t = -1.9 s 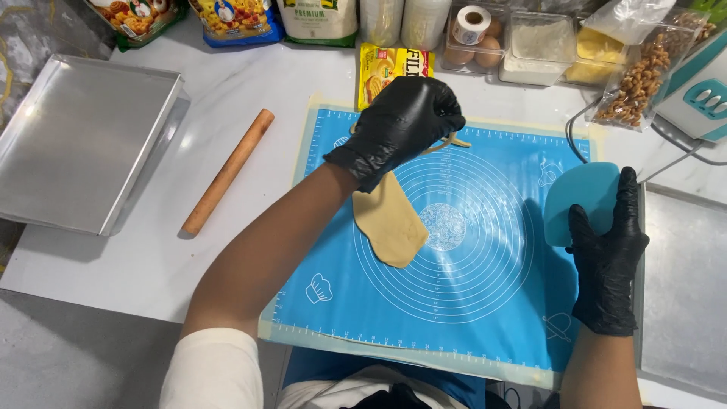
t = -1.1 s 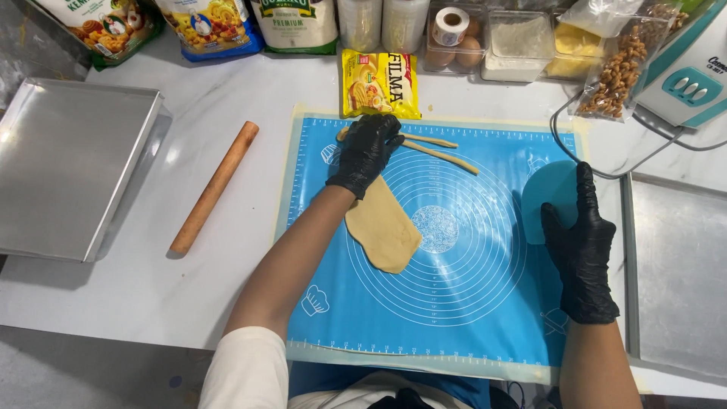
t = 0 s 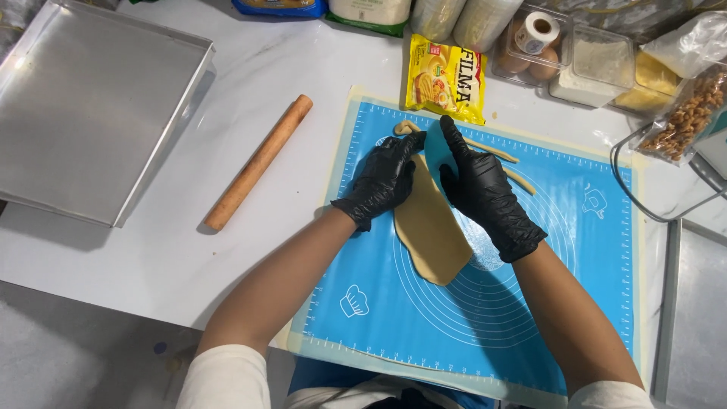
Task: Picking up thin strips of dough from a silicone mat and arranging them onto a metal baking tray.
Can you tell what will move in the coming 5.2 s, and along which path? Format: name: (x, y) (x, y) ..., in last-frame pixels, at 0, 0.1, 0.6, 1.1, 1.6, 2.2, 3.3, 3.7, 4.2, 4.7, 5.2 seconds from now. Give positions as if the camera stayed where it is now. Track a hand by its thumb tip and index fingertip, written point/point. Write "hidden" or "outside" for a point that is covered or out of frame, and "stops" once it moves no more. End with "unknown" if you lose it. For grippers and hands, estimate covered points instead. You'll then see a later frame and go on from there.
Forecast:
teal plastic dough scraper: (440, 157) (438, 157) (436, 157) (431, 154) (424, 138) (442, 164) (445, 182) (452, 198) (461, 221) (473, 244) (461, 220)
left hand: (414, 160)/(424, 134) (414, 160)/(424, 134) (415, 161)/(424, 136) (413, 156)/(413, 124) (415, 158)/(418, 142) (417, 164)/(428, 153) stops
right hand: (445, 173)/(450, 121) (446, 173)/(450, 122) (442, 173)/(447, 124) (437, 158)/(429, 118) (432, 147)/(434, 98) (450, 181)/(449, 126) (457, 199)/(453, 152) (462, 216)/(458, 172) (469, 242)/(471, 198) (482, 263)/(481, 219) (473, 236)/(467, 188)

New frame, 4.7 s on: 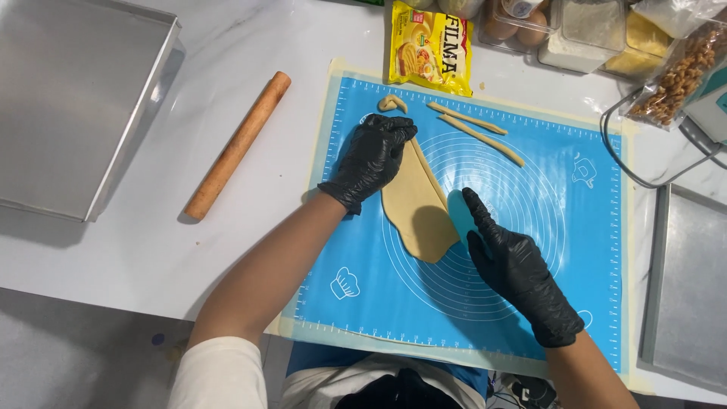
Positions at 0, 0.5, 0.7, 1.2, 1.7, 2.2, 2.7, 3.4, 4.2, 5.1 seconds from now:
teal plastic dough scraper: (462, 220) (450, 196) (457, 206) (442, 182) (451, 136) (617, 191) (633, 190) (616, 193) (419, 134) (412, 135)
thin dough strip: (435, 185) (435, 185) (435, 185) (435, 185) (435, 185) (444, 197) (545, 154) (492, 160) stops
left hand: (403, 142)/(419, 130) (402, 140)/(416, 129) (401, 141)/(413, 130) (400, 141)/(408, 117) (400, 140)/(412, 118) (413, 131)/(423, 142) (537, 114)/(528, 124) (442, 118)/(432, 114) (393, 142)/(405, 122) (391, 140)/(394, 106)
right hand: (472, 238)/(470, 194) (463, 212)/(455, 163) (470, 225)/(466, 177) (453, 200)/(446, 152) (455, 149)/(463, 95) (617, 195)/(672, 164) (637, 194)/(692, 169) (618, 196)/(671, 166) (429, 145)/(428, 94) (423, 147)/(418, 98)

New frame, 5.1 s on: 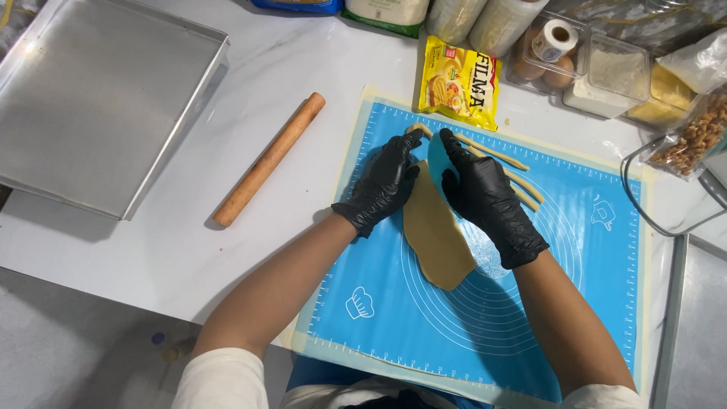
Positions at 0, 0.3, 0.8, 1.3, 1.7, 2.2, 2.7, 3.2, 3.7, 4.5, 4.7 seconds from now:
teal plastic dough scraper: (438, 164) (437, 165) (428, 147) (450, 176) (449, 176) (447, 175) (445, 178) (448, 191) (450, 208) (471, 244) (477, 252)
left hand: (417, 166)/(423, 134) (419, 163)/(419, 125) (416, 163)/(419, 150) (412, 170)/(432, 159) stops
right hand: (449, 176)/(448, 129) (444, 166)/(437, 128) (427, 152)/(425, 114) (457, 183)/(455, 137) (452, 180)/(453, 135) (454, 184)/(453, 138) (452, 180)/(445, 142) (460, 200)/(455, 159) (461, 229)/(460, 207) (473, 266)/(474, 255) (480, 276)/(481, 247)

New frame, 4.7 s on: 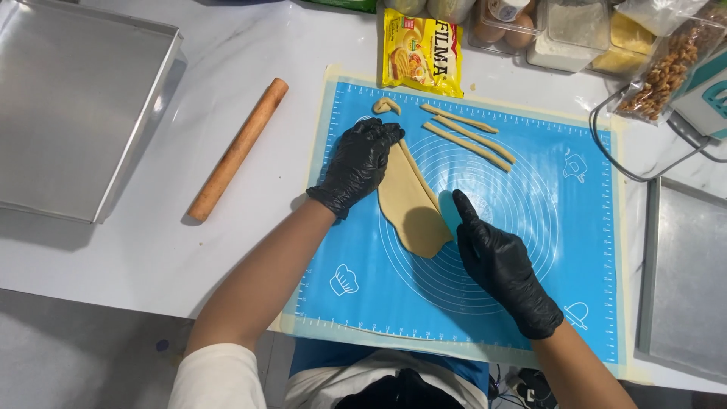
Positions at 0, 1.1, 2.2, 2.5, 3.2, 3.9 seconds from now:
wooden rolling pin: (239, 149) (239, 149) (239, 149) (239, 149) (282, 151) (411, 203)
teal plastic dough scraper: (451, 217) (565, 209) (576, 206) (569, 204) (572, 209) (576, 215)
thin dough strip: (426, 189) (429, 191) (468, 162) (462, 157) stops
left hand: (386, 154)/(401, 131) (411, 128)/(409, 132) (427, 115)/(425, 113) (401, 116)/(401, 99) (291, 164)/(279, 141) (401, 216)/(404, 179)
right hand: (458, 240)/(455, 212) (567, 212)/(601, 177) (581, 205)/(616, 178) (573, 206)/(605, 184) (533, 201)/(538, 168) (418, 180)/(404, 153)

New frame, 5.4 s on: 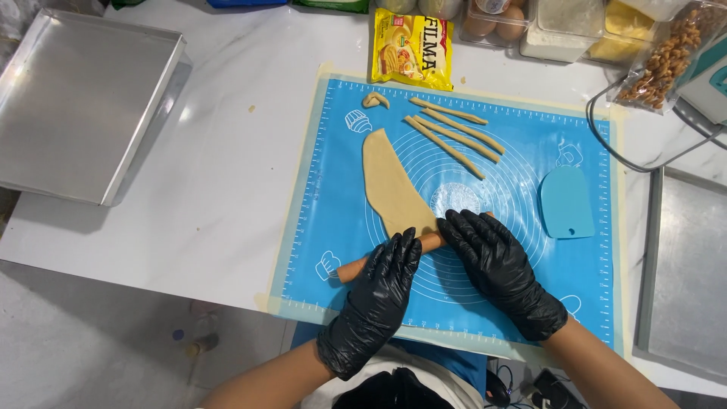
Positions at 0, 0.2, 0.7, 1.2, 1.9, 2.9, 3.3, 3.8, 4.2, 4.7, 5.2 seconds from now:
wooden rolling pin: (417, 245) (417, 249) (390, 208) (400, 221) (418, 249) (392, 213) (399, 224) (417, 248) (427, 258) (237, 171) (222, 158)
left hand: (397, 275)/(414, 242) (403, 263)/(419, 245) (391, 227)/(384, 185) (390, 225)/(379, 178) (416, 278)/(414, 232) (382, 231)/(374, 191) (384, 246)/(376, 205) (389, 275)/(403, 251) (392, 282)/(417, 263) (237, 201)/(232, 178) (221, 184)/(205, 149)
right hand: (464, 240)/(444, 221) (469, 245)/(448, 225) (422, 194)/(409, 160) (417, 196)/(405, 166) (450, 240)/(438, 208) (421, 185)/(411, 153) (417, 205)/(407, 172) (455, 234)/(440, 210) (496, 239)/(519, 194) (529, 213)/(598, 172) (564, 196)/(612, 179)

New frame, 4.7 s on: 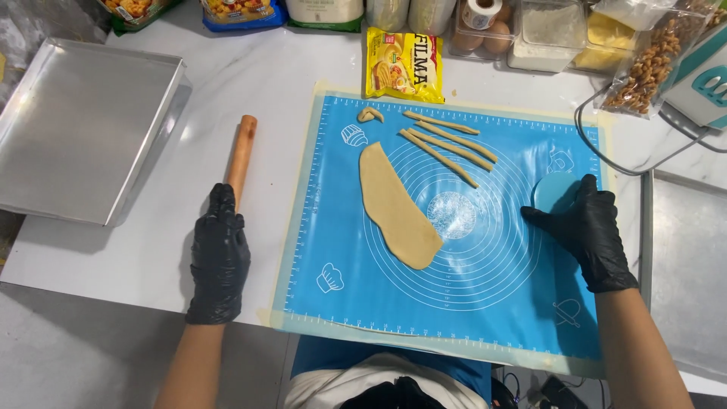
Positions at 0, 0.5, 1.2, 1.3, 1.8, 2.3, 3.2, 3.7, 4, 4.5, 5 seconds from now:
wooden rolling pin: (235, 187) (221, 175) (426, 168) (429, 172) (440, 173) (437, 182) (456, 203) (461, 190) (436, 166) (444, 185) (454, 196)
teal plastic dough scraper: (558, 199) (567, 202) (556, 198) (556, 199) hidden hidden (549, 217) stops
left hand: (236, 217)/(230, 195) (220, 201)/(203, 167) (409, 186)/(419, 159) (409, 189)/(423, 164) (426, 211)/(425, 174) (436, 221)/(437, 183) (469, 244)/(478, 206) (455, 223)/(482, 198) (428, 205)/(441, 177) (443, 222)/(458, 193) (453, 234)/(451, 198)
right hand: (523, 218)/(587, 176) (555, 201)/(600, 183) (549, 196)/(584, 174) (548, 197)/(584, 175) (531, 165)/(534, 127) (465, 144)/(448, 122) (511, 169)/(489, 144) (502, 145)/(491, 135) (469, 122)/(446, 109) (482, 153)/(454, 130) (495, 154)/(478, 140)

